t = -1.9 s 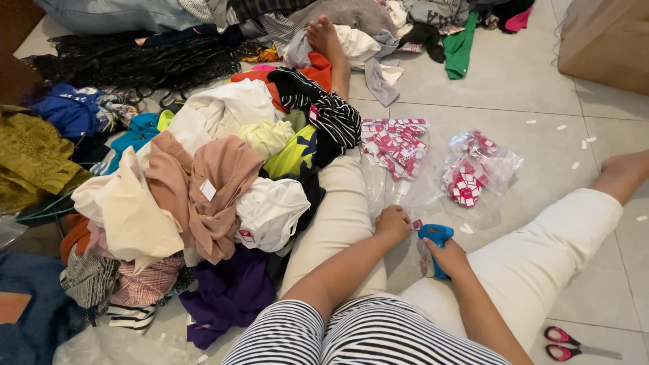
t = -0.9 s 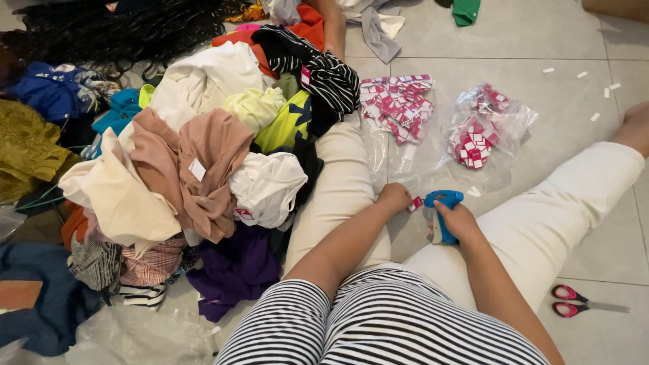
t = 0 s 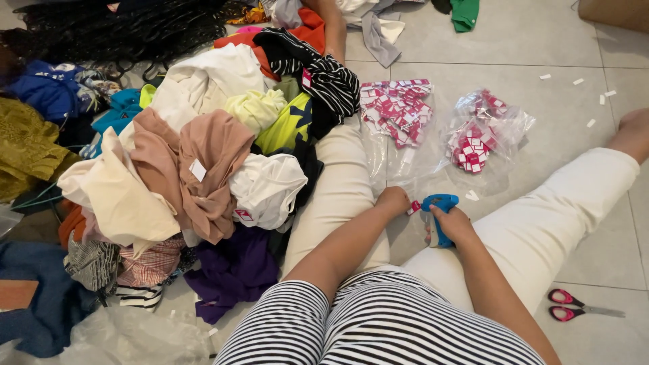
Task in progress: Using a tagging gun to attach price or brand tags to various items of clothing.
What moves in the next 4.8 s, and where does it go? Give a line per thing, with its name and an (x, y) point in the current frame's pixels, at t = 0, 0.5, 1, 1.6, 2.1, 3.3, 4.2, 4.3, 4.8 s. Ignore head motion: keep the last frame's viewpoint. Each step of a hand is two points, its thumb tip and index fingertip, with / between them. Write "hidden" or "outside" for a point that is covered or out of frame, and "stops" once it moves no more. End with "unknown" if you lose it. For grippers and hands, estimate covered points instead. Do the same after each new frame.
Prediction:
blue tagging gun: (439, 210) (435, 206) (429, 196) (426, 198) (427, 202) (428, 202) (459, 194) stops
small pink and white tag: (414, 207) (413, 206) (412, 205) (410, 209) (408, 204) (408, 192) (414, 188) (417, 189) (417, 194)
left hand: (409, 204)/(404, 203) (411, 204)/(404, 203) (411, 201)/(403, 203) (411, 201)/(403, 204) (410, 202)/(411, 203) (407, 198)/(409, 194) (412, 190)/(415, 185) (412, 191)/(417, 184) (416, 195)/(420, 188)
right hand: (427, 204)/(444, 211) (426, 207)/(441, 210) (420, 202)/(434, 206) (418, 205)/(432, 207) (419, 205)/(433, 207) (420, 206)/(431, 213) (440, 190)/(452, 196) (435, 190)/(451, 189) (434, 193)/(445, 187)

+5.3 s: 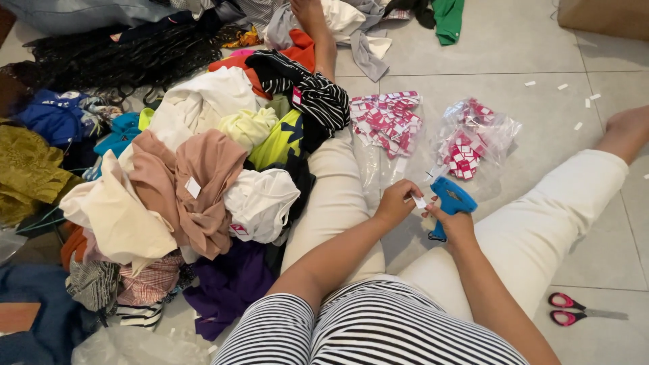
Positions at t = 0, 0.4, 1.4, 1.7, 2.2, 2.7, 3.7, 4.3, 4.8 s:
blue tagging gun: (452, 200) (459, 200) (462, 197) (466, 196) (466, 199) (504, 206) (499, 206) (493, 204) (488, 205)
small pink and white tag: (420, 202) (425, 196) (432, 188) (433, 193) (433, 200) (430, 206) hidden hidden hidden
left hand: (417, 199)/(418, 197) (416, 197)/(422, 187) (421, 196)/(430, 194) (421, 196)/(428, 199) (424, 198)/(428, 196) (422, 209)/(425, 206) (410, 198)/(409, 196) (415, 189)/(405, 182) (411, 199)/(402, 171)
right hand: (423, 205)/(433, 198) (424, 200)/(440, 194) (434, 197)/(449, 192) (433, 195)/(455, 191) (439, 199)/(454, 198) (490, 192)/(490, 194) (486, 194)/(485, 194) (480, 194)/(479, 194) (474, 196)/(472, 197)

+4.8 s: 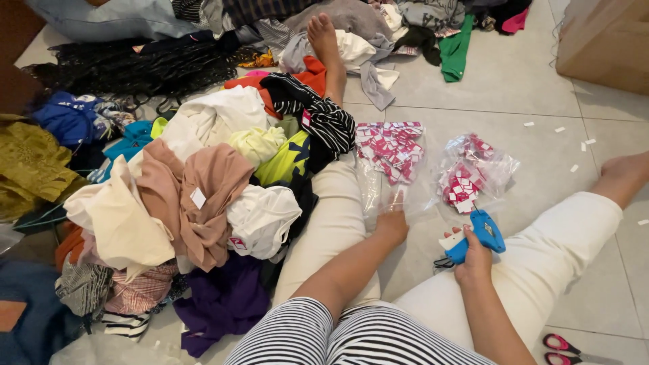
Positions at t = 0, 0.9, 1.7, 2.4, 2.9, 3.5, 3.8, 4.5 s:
blue tagging gun: (482, 235) (476, 236) (473, 235) (472, 235) (470, 234) (466, 236) (465, 237) (462, 230)
left hand: (408, 224)/(400, 197) (407, 223)/(400, 202) (401, 222)/(404, 205) (397, 215)/(393, 202) (400, 213)/(391, 203) (395, 217)/(388, 199) (409, 220)/(393, 199) (411, 222)/(404, 218)
right hand: (469, 226)/(467, 226) (463, 228)/(462, 228) (460, 227)/(458, 229) (459, 228)/(458, 228) (457, 228)/(455, 229) (452, 230)/(450, 233) (452, 230)/(449, 234) (449, 224)/(448, 228)

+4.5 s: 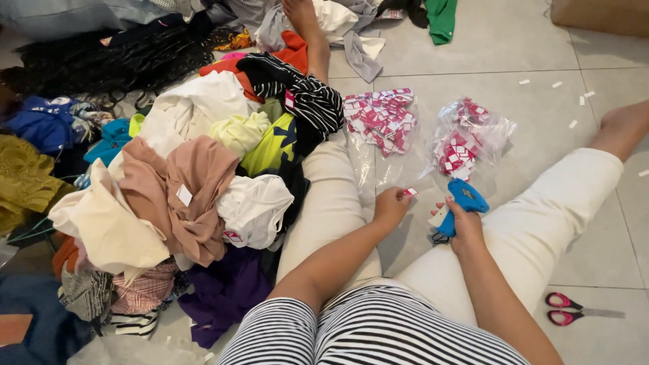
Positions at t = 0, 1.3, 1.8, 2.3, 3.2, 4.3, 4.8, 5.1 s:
blue tagging gun: (463, 201) (436, 208) (436, 208) (434, 210) (427, 205) (430, 209) (451, 209) (463, 203)
small pink and white tag: (409, 192) (408, 201) (409, 209) (410, 210) (409, 211) (415, 211) (417, 198) (423, 198)
left hand: (411, 197)/(404, 193) (411, 212)/(407, 200) (402, 208)/(403, 209) (403, 208)/(402, 208) (403, 210)/(403, 208) (414, 205)/(407, 206) (413, 201)/(413, 196) (420, 198)/(422, 193)
right hand: (450, 196)/(450, 200) (427, 217)/(440, 213) (428, 215)/(444, 214) (427, 217)/(444, 215) (424, 216)/(443, 209) (427, 219)/(444, 214) (440, 213)/(457, 220) (451, 203)/(464, 210)

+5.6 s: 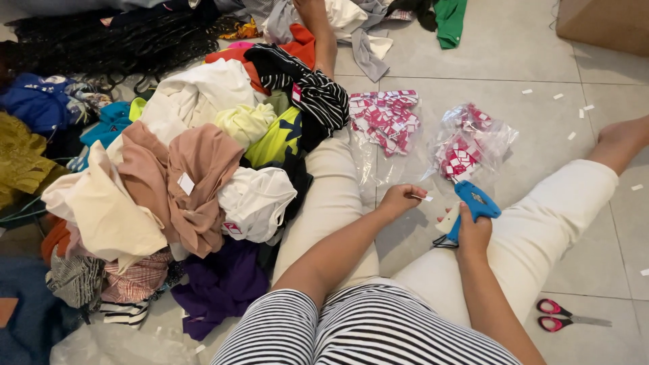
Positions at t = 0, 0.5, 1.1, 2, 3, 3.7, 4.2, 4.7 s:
blue tagging gun: (474, 205) (490, 206) (493, 211) (480, 210) (474, 209) (447, 210) (436, 212) (433, 213)
small pink and white tag: (420, 197) (409, 233) hidden hidden hidden hidden hidden hidden
left hand: (420, 202)/(425, 194) (405, 229)/(403, 228) (409, 199)/(406, 204) (405, 171)/(394, 180) (388, 175)/(389, 172) (412, 224)/(406, 203) (405, 216)/(402, 208) (404, 217)/(403, 211)
right hand: (456, 201)/(471, 203) (480, 199)/(477, 203) (484, 204)/(478, 208) (471, 205)/(472, 206) (452, 203)/(470, 204) (434, 212)/(449, 216) (428, 222)/(443, 224) (425, 222)/(441, 223)

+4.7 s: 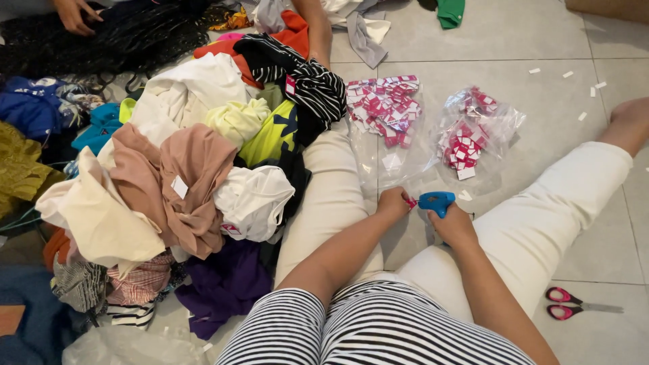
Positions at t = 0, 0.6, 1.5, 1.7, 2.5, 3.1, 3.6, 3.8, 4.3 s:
blue tagging gun: (437, 203) (436, 203) (435, 202) (434, 200) (425, 193) (424, 194) (423, 194) (424, 196) (435, 201)
right hand: (430, 212)/(446, 212) (430, 214)/(448, 211) (429, 212)/(447, 211) (430, 210)/(446, 207) (424, 208)/(440, 201) (425, 207)/(439, 201) (423, 207)/(439, 200) (423, 209)/(441, 202) (427, 212)/(447, 210)

